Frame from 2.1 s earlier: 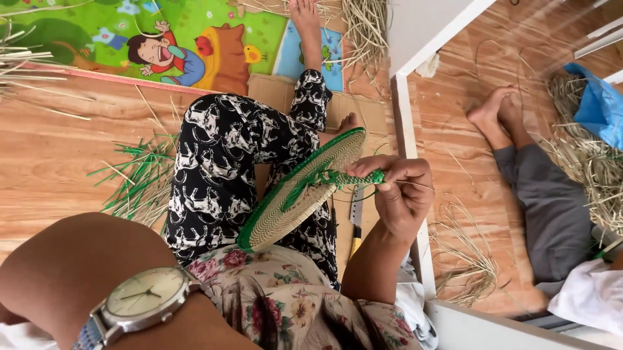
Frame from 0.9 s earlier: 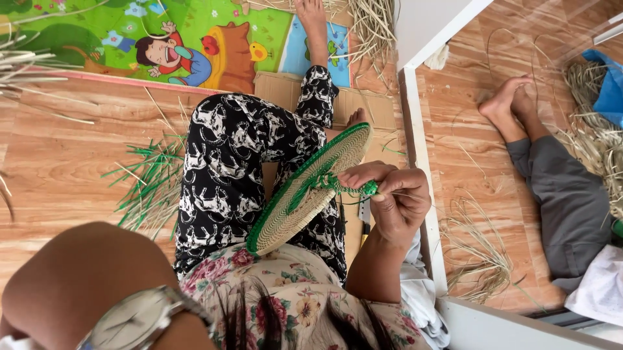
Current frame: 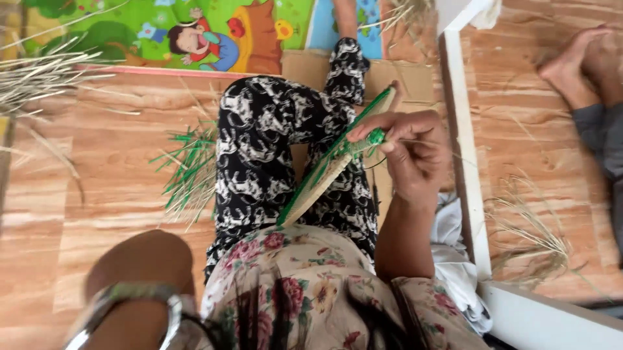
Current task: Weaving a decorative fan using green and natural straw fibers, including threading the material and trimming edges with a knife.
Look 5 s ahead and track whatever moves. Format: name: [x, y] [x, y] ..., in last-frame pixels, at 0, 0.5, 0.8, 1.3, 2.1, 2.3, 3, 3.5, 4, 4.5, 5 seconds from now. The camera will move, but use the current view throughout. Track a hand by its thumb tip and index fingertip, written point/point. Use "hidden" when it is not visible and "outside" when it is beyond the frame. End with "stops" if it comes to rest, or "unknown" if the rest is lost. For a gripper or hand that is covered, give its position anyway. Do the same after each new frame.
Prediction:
round green and natural woven straw fan: [333, 163] [310, 179] [309, 172] [339, 171] [422, 181] [402, 176] [351, 131] [404, 154] [419, 163] [414, 168] [423, 169]
left hand: outside [377, 330]/[402, 300] [356, 224]/[344, 209] [401, 206]/[417, 182] [407, 112]/[422, 78] [363, 98]/[368, 76] [353, 21]/[362, 0] [417, 53]/[421, 50] [416, 79]/[414, 72] [390, 74]/[387, 77] [420, 88]/[425, 79]
right hand: [387, 144]/[394, 143] [363, 132]/[371, 134] [363, 127]/[372, 125] [390, 144]/[396, 124] [427, 91]/[431, 88] [380, 83]/[385, 78] [339, 23]/[347, 5] [417, 69]/[429, 59] [429, 95]/[438, 86] [434, 97]/[447, 89] [445, 102]/[454, 97]

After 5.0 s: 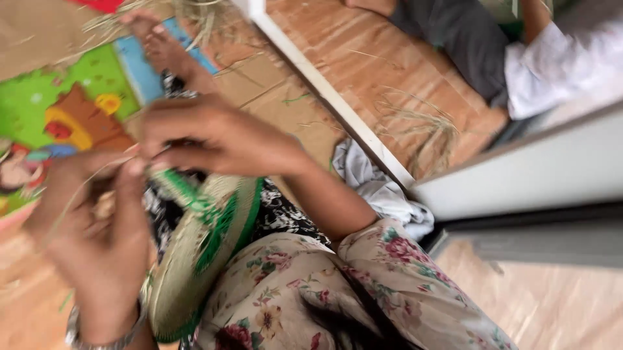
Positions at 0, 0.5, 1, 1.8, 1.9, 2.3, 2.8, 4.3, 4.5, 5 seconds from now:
round green and natural woven straw fan: [206, 236] [154, 272] [138, 283] [140, 276] [138, 277] [143, 275] [123, 289] [143, 273] [137, 277] [119, 292]
left hand: [135, 166]/[126, 158] [100, 188]/[100, 185] [74, 198]/[74, 201] [71, 190]/[61, 170] [52, 196]/[43, 167] [28, 181]/[9, 173] [7, 189]/outside [9, 199]/outside outside outside
right hand: [156, 170]/[156, 161] [139, 176]/[134, 174] [133, 186]/[130, 183] [62, 177]/[2, 188] [39, 184]/[4, 189] [47, 141]/[12, 137] [65, 183]/[48, 187] [44, 155]/[19, 143] [47, 151]/[42, 143] [42, 200]/[47, 186]

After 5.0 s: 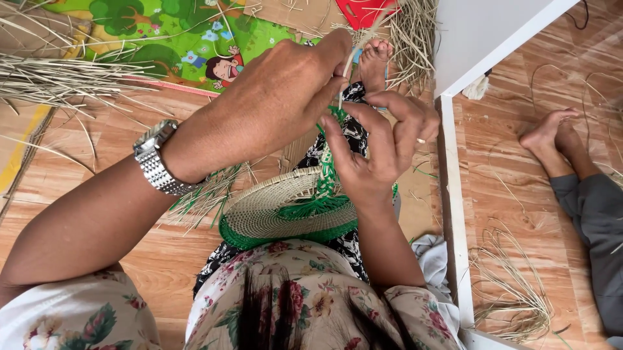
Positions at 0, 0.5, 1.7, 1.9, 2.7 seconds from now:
left hand: [335, 85]/[327, 69] [331, 89]/[331, 82] [319, 96]/[360, 55] [311, 88]/[336, 53] [325, 87]/[342, 50]
right hand: [324, 111]/[344, 109] [355, 110]/[371, 108] [344, 82]/[354, 62] [394, 94]/[422, 84] [336, 107]/[341, 103]

